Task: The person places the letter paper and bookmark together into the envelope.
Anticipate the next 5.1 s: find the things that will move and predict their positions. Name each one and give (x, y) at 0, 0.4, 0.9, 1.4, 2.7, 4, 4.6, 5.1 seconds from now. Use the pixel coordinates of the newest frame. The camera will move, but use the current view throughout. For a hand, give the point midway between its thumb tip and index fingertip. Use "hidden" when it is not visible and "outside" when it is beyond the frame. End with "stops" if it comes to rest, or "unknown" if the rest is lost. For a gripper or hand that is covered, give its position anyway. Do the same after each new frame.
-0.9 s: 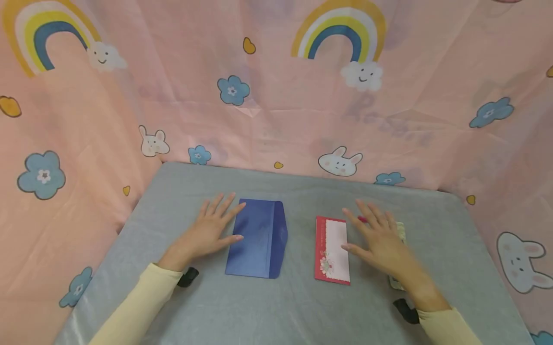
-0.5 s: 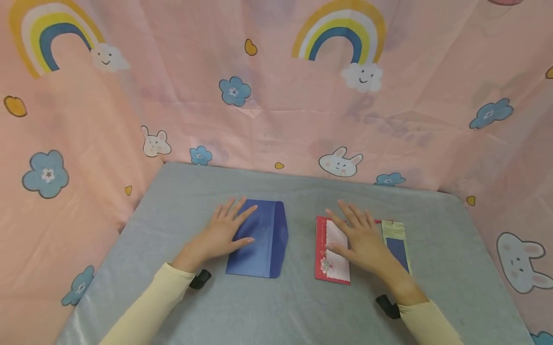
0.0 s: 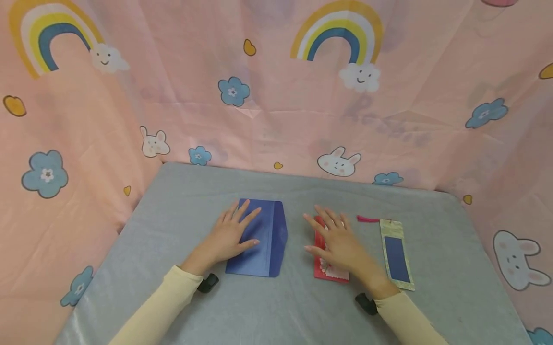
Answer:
left hand: (268, 224) (270, 226) (275, 229) (276, 231) (278, 231) (279, 230) (279, 231) (281, 234)
right hand: (313, 231) (300, 230) (288, 228) (285, 231) (284, 233) (288, 231) (284, 233) (285, 235)

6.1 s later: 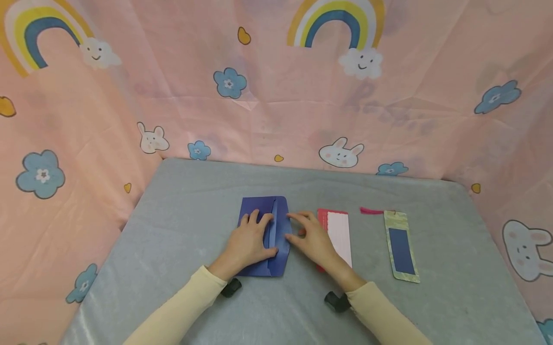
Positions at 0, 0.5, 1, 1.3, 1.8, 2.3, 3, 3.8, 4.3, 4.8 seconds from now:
right hand: (294, 225) (308, 219) (317, 216) (328, 216) (345, 218) (352, 226) (346, 231) (345, 231) (350, 229) (350, 224)

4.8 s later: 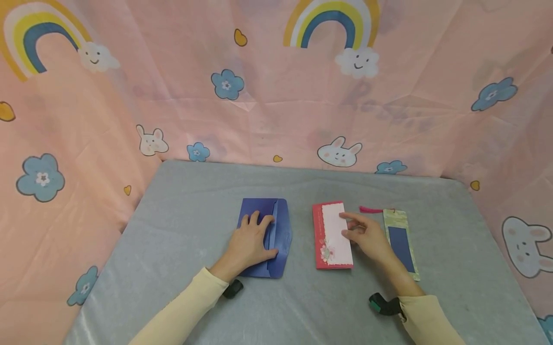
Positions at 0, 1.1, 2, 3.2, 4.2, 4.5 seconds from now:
red and white letter paper: (332, 235) (313, 232) (297, 239) (290, 234) (281, 235) (279, 235)
right hand: (349, 223) (330, 220) (313, 226) (304, 223) (298, 227) (297, 224)

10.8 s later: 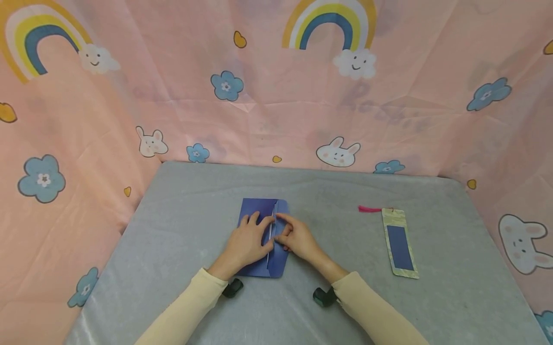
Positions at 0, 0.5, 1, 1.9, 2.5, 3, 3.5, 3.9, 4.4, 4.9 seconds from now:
green and blue bookmark with pink tassel: (399, 243) (399, 243) (399, 243) (399, 243) (398, 243) (400, 242) (400, 239) (394, 234) (383, 232) (362, 236)
right hand: (283, 225) (314, 220) (365, 217) (406, 227) (403, 230) (406, 227) (409, 223) (406, 217) (394, 216) (371, 220)

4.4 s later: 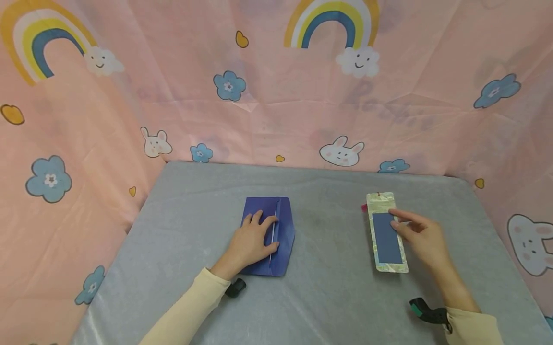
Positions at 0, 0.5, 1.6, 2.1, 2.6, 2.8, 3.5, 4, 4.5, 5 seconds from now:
green and blue bookmark with pink tassel: (386, 232) (365, 237) (310, 257) (304, 251) (299, 247) (296, 245) (288, 238) (282, 236) (279, 234) (278, 234)
right hand: (398, 216) (375, 220) (319, 237) (312, 232) (309, 230) (307, 229) (300, 223) (293, 220) stops

